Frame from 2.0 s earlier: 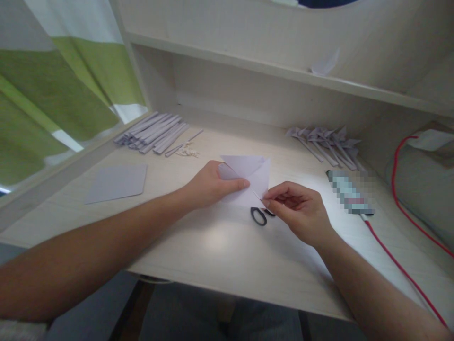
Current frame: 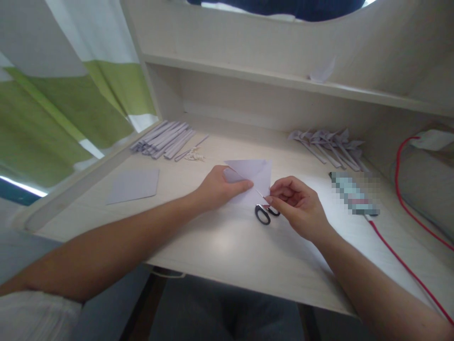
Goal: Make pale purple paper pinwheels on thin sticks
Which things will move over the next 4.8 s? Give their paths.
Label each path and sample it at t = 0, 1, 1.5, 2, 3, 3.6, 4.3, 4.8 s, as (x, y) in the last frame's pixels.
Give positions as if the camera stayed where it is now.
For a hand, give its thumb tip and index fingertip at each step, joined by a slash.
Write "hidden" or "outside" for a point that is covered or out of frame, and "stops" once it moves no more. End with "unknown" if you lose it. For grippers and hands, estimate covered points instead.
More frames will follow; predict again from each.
pale purple paper square with diagonal cuts: (250, 182) (240, 166) (251, 112) (286, 68) outside outside outside outside
black-handled scissors: (265, 208) (264, 207) (272, 210) (274, 201) (390, 119) (374, 131) (375, 126) (383, 123)
left hand: (252, 184)/(248, 185) (242, 169)/(239, 166) (258, 115)/(251, 116) (304, 67)/(289, 67) unknown
right hand: (265, 198)/(272, 192) (267, 210)/(273, 213) (284, 214)/(281, 212) (280, 209)/(281, 207) (330, 171)/(336, 151) (312, 171)/(326, 166) (308, 170)/(325, 168) (309, 170)/(329, 169)

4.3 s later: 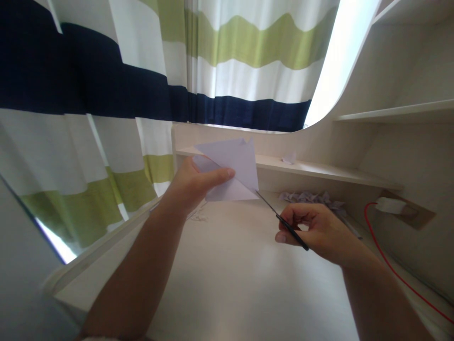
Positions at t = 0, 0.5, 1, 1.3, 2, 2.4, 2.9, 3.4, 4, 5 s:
pale purple paper square with diagonal cuts: (229, 170) (229, 171) (229, 170) (227, 168) (248, 220) (248, 232) (250, 236) (250, 238) (254, 243) (258, 252)
black-handled scissors: (283, 221) (282, 221) (283, 220) (286, 223) (277, 252) (281, 268) stops
left hand: (238, 172)/(234, 162) (237, 172)/(234, 163) (237, 172)/(235, 163) (235, 170)/(232, 163) (250, 222)/(249, 219) (250, 233)/(247, 234) (254, 239)/(253, 235) (254, 240)/(253, 236) (255, 246)/(252, 246) (258, 252)/(257, 254)
right hand: (271, 238)/(285, 236) (271, 238)/(287, 237) (271, 237)/(292, 236) (277, 235)/(289, 230) (273, 252)/(279, 253) (267, 248)/(268, 239) (266, 258)/(263, 250) (267, 259)/(268, 256) (268, 252)/(268, 253) (269, 240)/(269, 237)

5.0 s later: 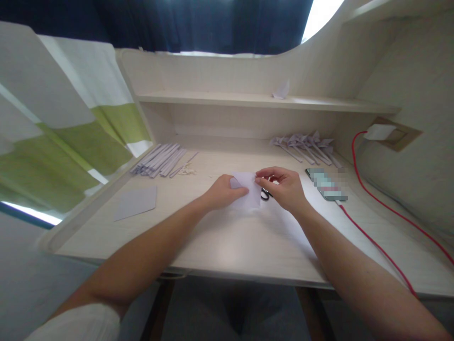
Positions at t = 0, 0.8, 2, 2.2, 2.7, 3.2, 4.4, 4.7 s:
pale purple paper square with diagonal cuts: (246, 190) (247, 190) (247, 191) (247, 191) (248, 193) (249, 185) (252, 197) (252, 199)
right hand: (257, 178)/(257, 176) (258, 178)/(257, 176) (261, 177)/(259, 175) (260, 177)/(258, 175) (264, 177)/(261, 170) (270, 174)/(269, 169) (255, 179)/(252, 175) (253, 181)/(251, 177)

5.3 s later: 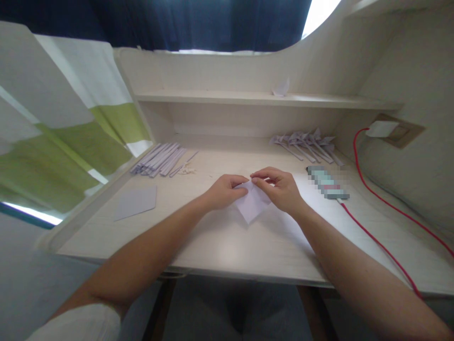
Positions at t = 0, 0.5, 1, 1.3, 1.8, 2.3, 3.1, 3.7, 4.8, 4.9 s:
pale purple paper square with diagonal cuts: (251, 201) (250, 203) (250, 202) (250, 202) (254, 189) (251, 194) (248, 200) stops
left hand: (247, 192)/(251, 193) (249, 191)/(252, 189) (251, 189)/(251, 188) (250, 189)/(251, 188) (246, 185)/(244, 186) (247, 185)/(245, 186) (247, 186)/(249, 187) stops
right hand: (253, 179)/(251, 178) (252, 182)/(250, 182) (255, 179)/(252, 181) (256, 179)/(254, 181) (266, 169)/(268, 172) (259, 177)/(256, 171) (255, 180)/(251, 176) (254, 180)/(251, 181) (256, 179)/(255, 181) (256, 177)/(256, 180)

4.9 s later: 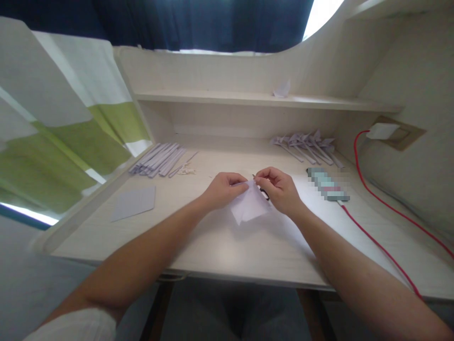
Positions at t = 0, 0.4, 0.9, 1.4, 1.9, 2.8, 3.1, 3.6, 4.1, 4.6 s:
pale purple paper square with diagonal cuts: (248, 202) (247, 204) (247, 194) (246, 191) (226, 198) (182, 169) (203, 158) (257, 129) (259, 115) (255, 106)
small thin wooden pin: hidden hidden hidden hidden hidden hidden hidden (288, 108) (297, 82) (277, 92)
left hand: (248, 186)/(250, 189) (249, 186)/(249, 190) (246, 183)/(246, 184) (249, 191)/(245, 192) (226, 192)/(224, 196) (180, 167)/(180, 172) unknown
right hand: (257, 179)/(256, 181) (254, 181)/(254, 182) (254, 179)/(257, 171) (252, 185)/(255, 181) (255, 172)/(256, 175) (185, 164)/(186, 161) (215, 157)/(215, 158) (286, 105)/(286, 98) (301, 79)/(307, 70) (280, 93)/(283, 85)

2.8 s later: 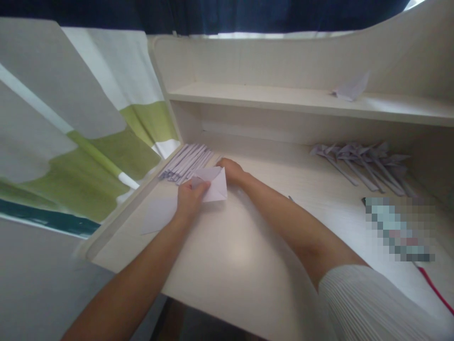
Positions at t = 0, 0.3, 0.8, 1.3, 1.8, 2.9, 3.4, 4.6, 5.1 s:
pale purple paper square with diagonal cuts: (211, 185) (237, 181) (327, 169) (336, 151) (334, 140) (330, 139) (325, 139) (326, 146) (328, 144)
small thin wooden pin: hidden hidden (383, 139) (445, 115) (384, 123) (369, 126) (365, 130) (389, 122) (392, 120)
right hand: (212, 172)/(213, 168) (246, 171)/(246, 171) (383, 135)/(381, 123) outside (388, 125)/(402, 113) (371, 131)/(383, 120) (370, 135)/(385, 123) (389, 129)/(412, 114) (394, 128)/(418, 112)

